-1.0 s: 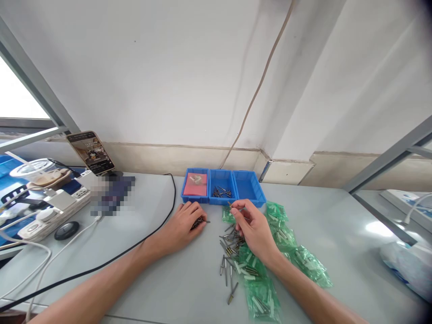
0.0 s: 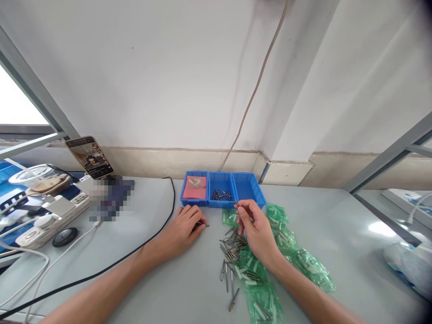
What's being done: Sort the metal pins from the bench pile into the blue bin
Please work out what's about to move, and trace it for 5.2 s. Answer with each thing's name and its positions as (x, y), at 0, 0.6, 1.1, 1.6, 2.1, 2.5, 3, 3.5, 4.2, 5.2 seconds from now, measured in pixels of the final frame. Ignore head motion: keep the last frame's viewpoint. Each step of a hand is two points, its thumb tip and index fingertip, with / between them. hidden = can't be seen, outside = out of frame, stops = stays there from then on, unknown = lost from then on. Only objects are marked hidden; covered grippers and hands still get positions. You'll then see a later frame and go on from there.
metal pin: (236, 205) (236, 205) (235, 206) (234, 206) (233, 207) (233, 206) (232, 207) (236, 204) (244, 198) (227, 211)
right hand: (239, 206)/(236, 209) (239, 206)/(236, 208) (238, 208)/(234, 209) (236, 208)/(234, 209) (236, 209)/(233, 210) (238, 209)/(233, 210) (235, 210)/(235, 211) (239, 205)/(234, 209) (245, 201)/(242, 205) (230, 213)/(228, 217)

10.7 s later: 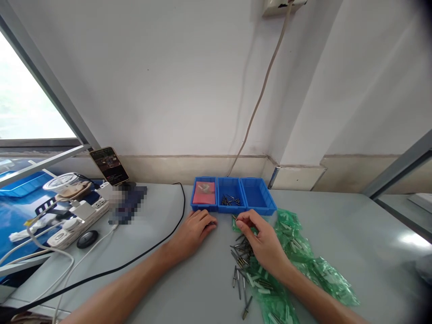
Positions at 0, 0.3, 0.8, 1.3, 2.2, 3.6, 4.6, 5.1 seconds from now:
metal pin: (235, 218) (238, 215) (237, 218) (238, 215) (240, 211) (240, 211) (243, 212) hidden
right hand: (239, 220)/(238, 225) (242, 217)/(237, 221) (241, 219)/(240, 223) (243, 218)/(238, 220) (244, 212)/(240, 219) (241, 214)/(243, 216) (244, 208)/(243, 214) (246, 205)/(246, 215)

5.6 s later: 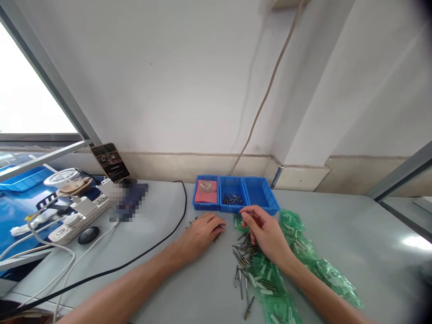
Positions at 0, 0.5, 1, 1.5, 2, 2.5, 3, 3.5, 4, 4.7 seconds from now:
metal pin: hidden (218, 232) (226, 229) (237, 216) (237, 216) (236, 216) (237, 216) stops
small bunch of metal pins: hidden (210, 229) (210, 231) (214, 236) stops
left hand: (223, 228)/(225, 228) (219, 224)/(224, 225) (224, 231)/(224, 230) (228, 243)/(221, 223) (223, 237)/(222, 233) (221, 237)/(216, 226) (223, 237)/(221, 230) (223, 237)/(217, 223) (222, 237)/(222, 229) (220, 235)/(220, 235)
right hand: (242, 212)/(240, 215) (235, 229)/(230, 230) (234, 228)/(231, 233) (244, 219)/(244, 227) (243, 219)/(244, 227) (243, 220)/(243, 228) (244, 218)/(245, 228) (244, 218)/(245, 226) (249, 211)/(248, 226) (244, 217)/(246, 225)

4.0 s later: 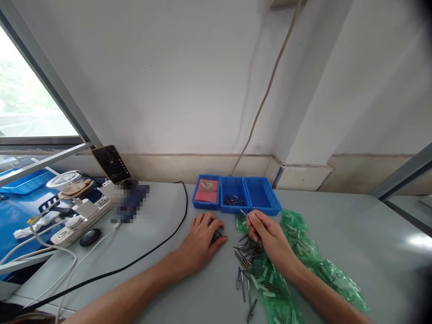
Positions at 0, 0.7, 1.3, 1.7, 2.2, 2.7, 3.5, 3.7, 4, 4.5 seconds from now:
metal pin: hidden hidden hidden hidden hidden hidden (225, 236) (226, 237) (228, 239) (241, 223)
left hand: (223, 238)/(223, 230) (221, 236)/(221, 236) (222, 235)/(222, 237) (223, 236)/(223, 238) (223, 236)/(225, 238) (222, 235)/(225, 235) (220, 238)/(221, 238) (223, 238)/(223, 241) (224, 239)/(223, 241) (221, 237)/(221, 233)
right hand: (250, 212)/(250, 227) (246, 218)/(247, 226) (250, 213)/(249, 226) (244, 224)/(247, 230) (248, 213)/(250, 227) (248, 211)/(253, 227) (242, 216)/(241, 213) (233, 237)/(231, 237) (234, 236)/(233, 243) (243, 223)/(250, 232)

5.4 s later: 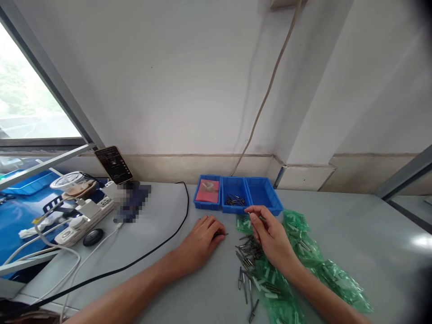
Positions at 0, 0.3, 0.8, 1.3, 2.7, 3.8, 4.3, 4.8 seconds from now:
left hand: (223, 235)/(223, 237) (223, 235)/(223, 237) (223, 237)/(220, 234) (221, 235)/(215, 234) (222, 235)/(219, 235) stops
right hand: (250, 213)/(245, 212) (247, 216)/(245, 211) (252, 210)/(249, 216) (244, 219)/(247, 221) (245, 217)/(244, 221) (250, 211)/(250, 225) (247, 211)/(249, 222) (245, 212)/(243, 215)

